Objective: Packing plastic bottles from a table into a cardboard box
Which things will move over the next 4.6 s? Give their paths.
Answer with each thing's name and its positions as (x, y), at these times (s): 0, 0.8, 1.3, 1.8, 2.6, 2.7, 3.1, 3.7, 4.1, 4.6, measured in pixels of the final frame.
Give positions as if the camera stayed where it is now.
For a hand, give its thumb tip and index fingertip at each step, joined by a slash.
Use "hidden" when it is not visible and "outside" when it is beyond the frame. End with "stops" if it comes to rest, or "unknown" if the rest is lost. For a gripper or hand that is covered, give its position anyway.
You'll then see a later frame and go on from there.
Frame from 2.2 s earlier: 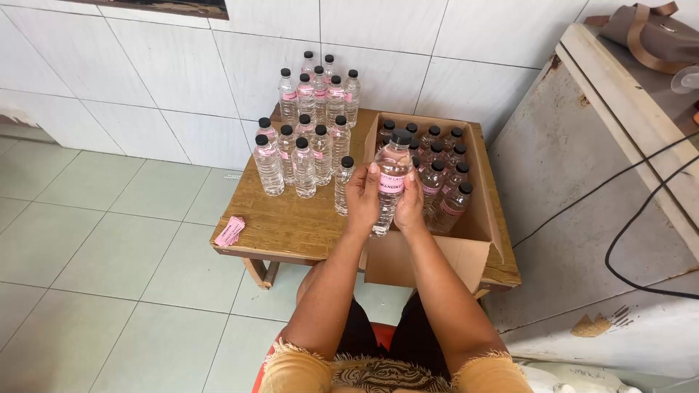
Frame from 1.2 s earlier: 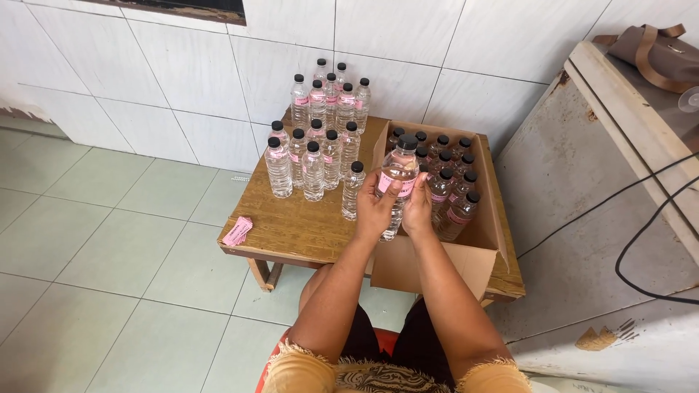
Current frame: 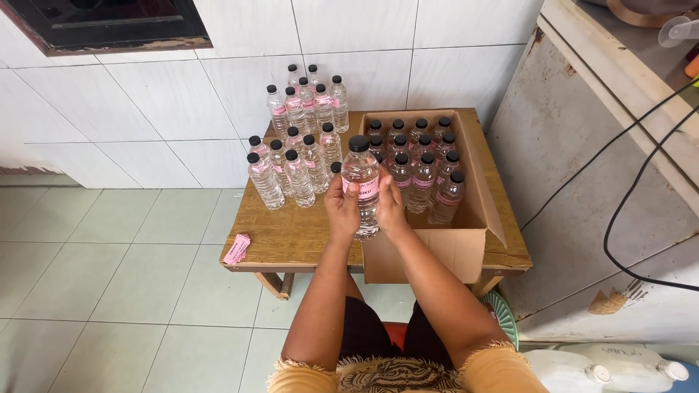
clear plastic bottle with black cap and pink label: (362, 187) (363, 187) (367, 185) (368, 185) (368, 182) (368, 182) (369, 183) (372, 183) (373, 184) (379, 184)
left hand: (354, 179)/(360, 173) (355, 179)/(358, 168) (345, 177)/(364, 173) (340, 173)/(368, 180) (362, 178)/(363, 172) (360, 176)/(364, 171) (349, 176)/(364, 171) (345, 171)/(368, 184) (346, 170)/(365, 186) (345, 179)/(367, 173)
right hand: (387, 177)/(361, 160) (386, 175)/(364, 157) (381, 178)/(368, 158) (400, 173)/(373, 154) (392, 172)/(370, 158) (393, 171)/(370, 156) (392, 171)/(370, 156) (398, 171)/(378, 155) (399, 172)/(380, 154) (377, 196)/(384, 160)

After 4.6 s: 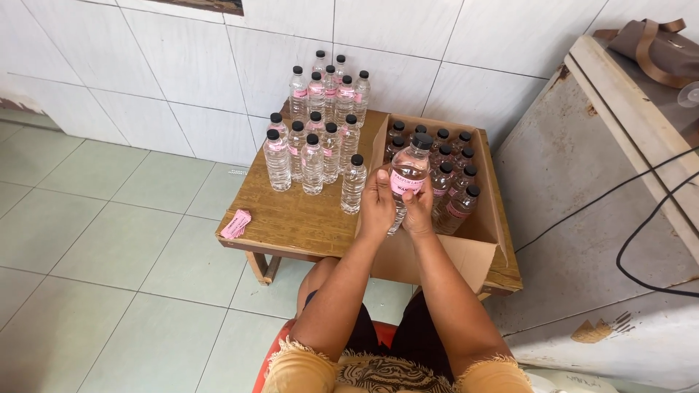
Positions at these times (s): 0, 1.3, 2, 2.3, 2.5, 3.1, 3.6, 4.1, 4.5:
left hand: (379, 170)/(400, 169) (388, 176)/(400, 177) (403, 181)/(403, 178) (388, 179)/(401, 182) (385, 179)/(402, 180) (395, 177)/(402, 181) (390, 175)/(402, 187) (401, 179)/(404, 181) (391, 177)/(403, 182)
right hand: (403, 193)/(412, 160) (411, 190)/(406, 166) (413, 190)/(409, 168) stops

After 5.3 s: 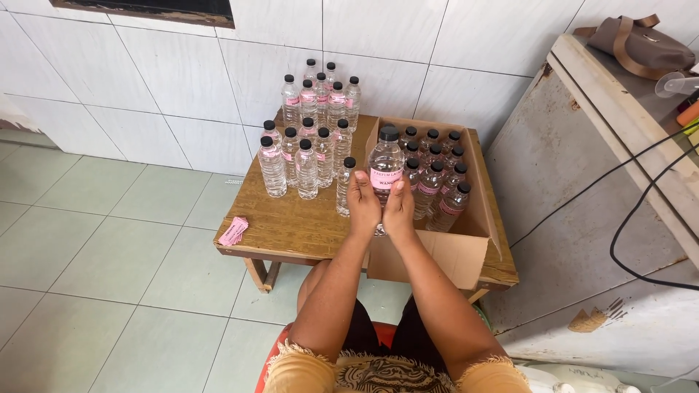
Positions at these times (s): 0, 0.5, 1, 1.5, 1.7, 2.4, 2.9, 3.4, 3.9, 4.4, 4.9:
clear plastic bottle with black cap and pink label: (386, 178) (372, 182) (385, 192) (392, 196) (392, 196) (394, 196) (396, 195) (398, 195) (428, 173) (432, 189) (429, 201)
left hand: (357, 173)/(373, 182) (394, 185)/(372, 168) (414, 200)/(387, 177) (413, 205)/(392, 183) (411, 203)/(391, 181) (417, 203)/(395, 178) (420, 205)/(396, 181) (421, 206)/(400, 181) (451, 184)/(429, 158) (445, 199)/(425, 180) (422, 203)/(418, 185)
right hand: (402, 178)/(386, 167) (398, 178)/(383, 186) (386, 140)/(391, 124) (390, 155)/(377, 104) (388, 155)/(361, 127) (383, 150)/(373, 137) (402, 165)/(406, 151) (395, 153)/(413, 158) (429, 141)/(443, 132) (428, 169)/(437, 163) (424, 187)/(428, 177)

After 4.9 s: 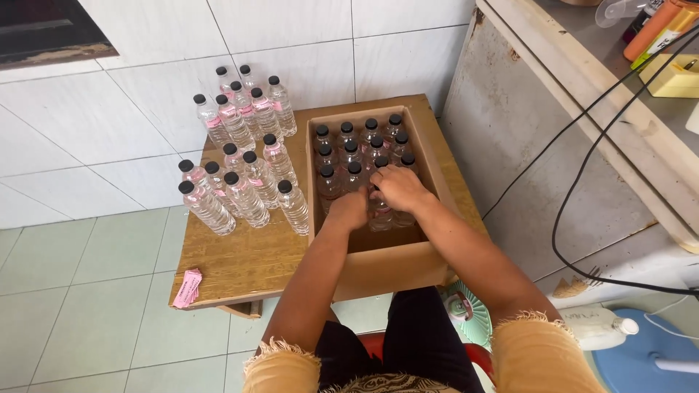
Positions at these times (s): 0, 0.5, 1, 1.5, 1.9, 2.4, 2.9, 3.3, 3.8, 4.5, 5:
left hand: (371, 217)/(363, 196) (364, 204)/(363, 190) (334, 120)/(326, 111) (323, 129)/(303, 112) (327, 132)/(309, 119) (319, 134)/(305, 117) (321, 130)/(300, 115) (328, 131)/(301, 114) (315, 127)/(296, 119) (299, 99)/(286, 119) (316, 128)/(289, 117)
right hand: (372, 194)/(374, 181) (373, 196)/(374, 184) (371, 172)/(371, 164) (324, 125)/(324, 124) (329, 124)/(328, 129) (333, 126)/(319, 129) (320, 128)/(322, 119) (322, 131)/(317, 126) (326, 130)/(321, 125) (321, 133)/(327, 125) (325, 136)/(325, 129)

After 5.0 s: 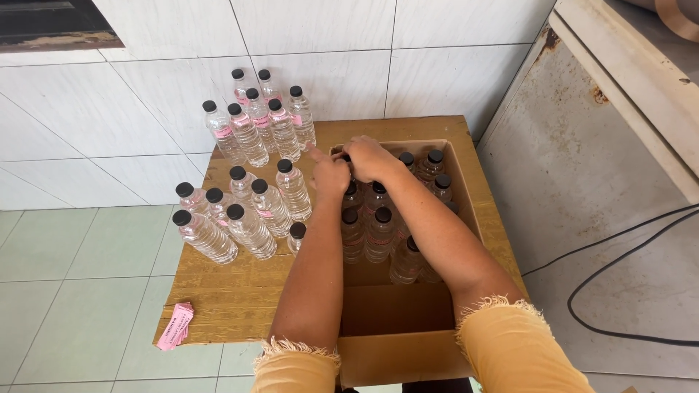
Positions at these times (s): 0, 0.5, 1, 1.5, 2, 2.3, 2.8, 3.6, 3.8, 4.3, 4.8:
left hand: (338, 160)/(308, 144) (347, 169)/(316, 139) (347, 168)/(315, 138) (348, 168)/(315, 140) (346, 166)/(316, 140) (348, 166)/(326, 148) (343, 159)/(327, 144) (352, 167)/(328, 140) (344, 167)/(331, 145) (355, 162)/(331, 140) (370, 158)/(369, 152)
right hand: (347, 168)/(347, 160) (347, 170)/(351, 161) (349, 168)/(350, 163) (344, 169)/(347, 161) (350, 165)/(347, 160) (349, 165)/(348, 161) (342, 157)/(349, 155) (353, 169)/(348, 161) (351, 170)/(349, 162) (354, 157)/(348, 138) (387, 151)/(387, 149)

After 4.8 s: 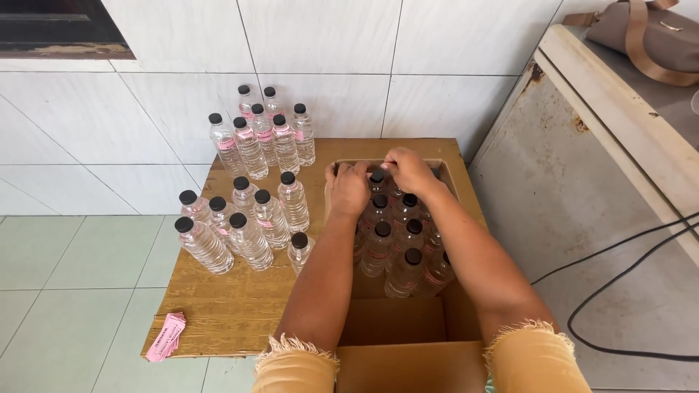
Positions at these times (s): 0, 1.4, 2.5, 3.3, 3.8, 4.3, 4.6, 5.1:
left hand: (368, 173)/(367, 166) (362, 183)/(368, 179) (374, 180)/(367, 185) (371, 180)/(368, 185) (376, 183)/(370, 174) (398, 189)/(393, 162) (394, 193)/(386, 167) (396, 196)/(383, 167)
right hand: (384, 166)/(384, 164) (374, 183)/(373, 176) (380, 182)/(376, 174) (380, 177)/(378, 174) (383, 164)/(382, 154) (400, 166)/(404, 163) (394, 175)/(404, 168) (401, 178)/(405, 173)

